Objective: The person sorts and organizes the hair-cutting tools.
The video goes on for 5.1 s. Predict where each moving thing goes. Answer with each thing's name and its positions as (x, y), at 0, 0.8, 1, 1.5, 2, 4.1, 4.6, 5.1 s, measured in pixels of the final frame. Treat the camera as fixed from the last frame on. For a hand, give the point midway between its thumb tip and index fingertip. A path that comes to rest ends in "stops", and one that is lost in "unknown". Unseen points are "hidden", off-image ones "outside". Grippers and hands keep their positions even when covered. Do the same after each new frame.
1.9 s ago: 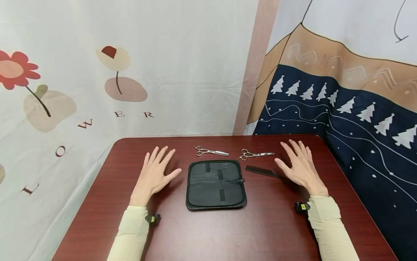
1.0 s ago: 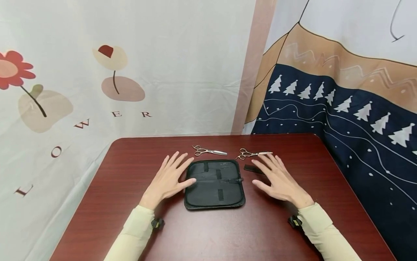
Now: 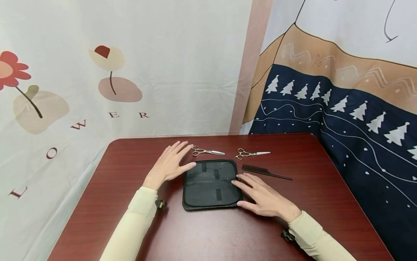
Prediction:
left hand: (188, 155) (195, 150) (195, 150) (197, 151) (197, 152) (188, 157) (189, 154) (187, 153)

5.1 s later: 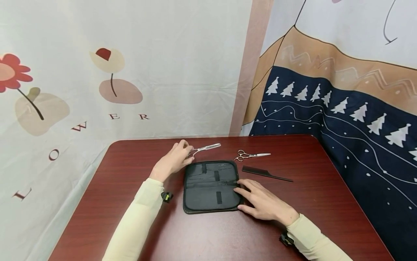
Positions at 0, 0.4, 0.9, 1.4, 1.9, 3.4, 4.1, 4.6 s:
silver thinning scissors: (203, 149) (204, 153) (206, 169) (207, 174) (208, 172) (207, 171) (208, 170) (209, 168)
left hand: (188, 154) (187, 160) (188, 173) (188, 179) (188, 178) (189, 176) (190, 175) (192, 171)

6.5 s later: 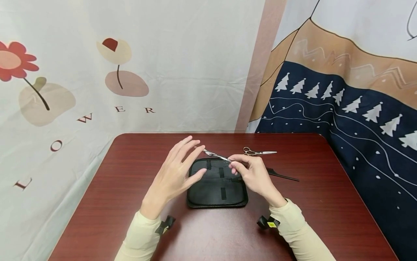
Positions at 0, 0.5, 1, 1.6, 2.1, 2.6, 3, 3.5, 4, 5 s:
silver thinning scissors: (218, 157) (219, 156) (219, 159) (217, 165) (217, 166) (216, 166) (216, 166) (215, 165) (213, 164) (197, 167)
left hand: (198, 159) (199, 157) (203, 159) (202, 160) (203, 160) (201, 159) (201, 159) (200, 159) (196, 157) (177, 164)
right hand: (224, 163) (224, 165) (223, 167) (221, 171) (220, 172) (219, 172) (218, 170) (217, 165) (216, 164) (224, 173)

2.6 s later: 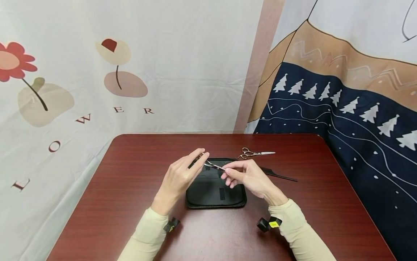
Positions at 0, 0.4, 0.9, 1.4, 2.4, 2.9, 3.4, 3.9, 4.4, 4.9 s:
silver thinning scissors: (215, 166) (215, 166) (214, 166) (211, 164) (195, 167) (188, 172) (187, 174) (187, 173) (185, 170) (186, 167)
left hand: (200, 159) (200, 160) (199, 159) (194, 158) (176, 164) (169, 170) (168, 172) (168, 172) (167, 169) (169, 166)
right hand: (217, 172) (216, 170) (215, 166) (214, 165) (223, 173) (227, 183) (231, 193) (233, 198) stops

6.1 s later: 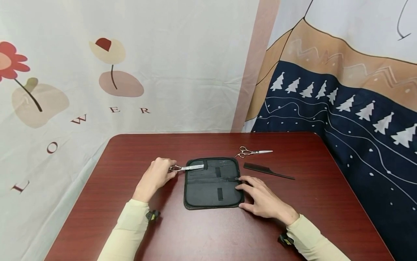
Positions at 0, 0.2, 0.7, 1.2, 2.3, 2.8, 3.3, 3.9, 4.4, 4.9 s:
silver thinning scissors: (184, 168) (186, 167) (193, 166) (198, 165) (208, 164) stops
left hand: (170, 169) (172, 168) (176, 170) (182, 167) (193, 167) (194, 167) (194, 169) (194, 166) (191, 175) (187, 191)

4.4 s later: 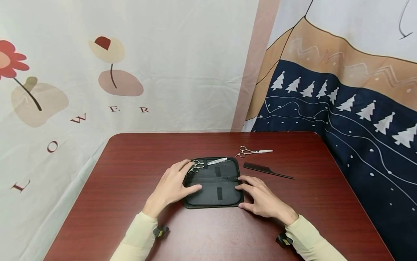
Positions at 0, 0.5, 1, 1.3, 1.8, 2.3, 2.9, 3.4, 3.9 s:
left hand: (191, 175) (187, 191) (184, 193) stops
right hand: (231, 198) (231, 198) (231, 198) (231, 198) (232, 198) (234, 188) (244, 165) (248, 154) (249, 154)

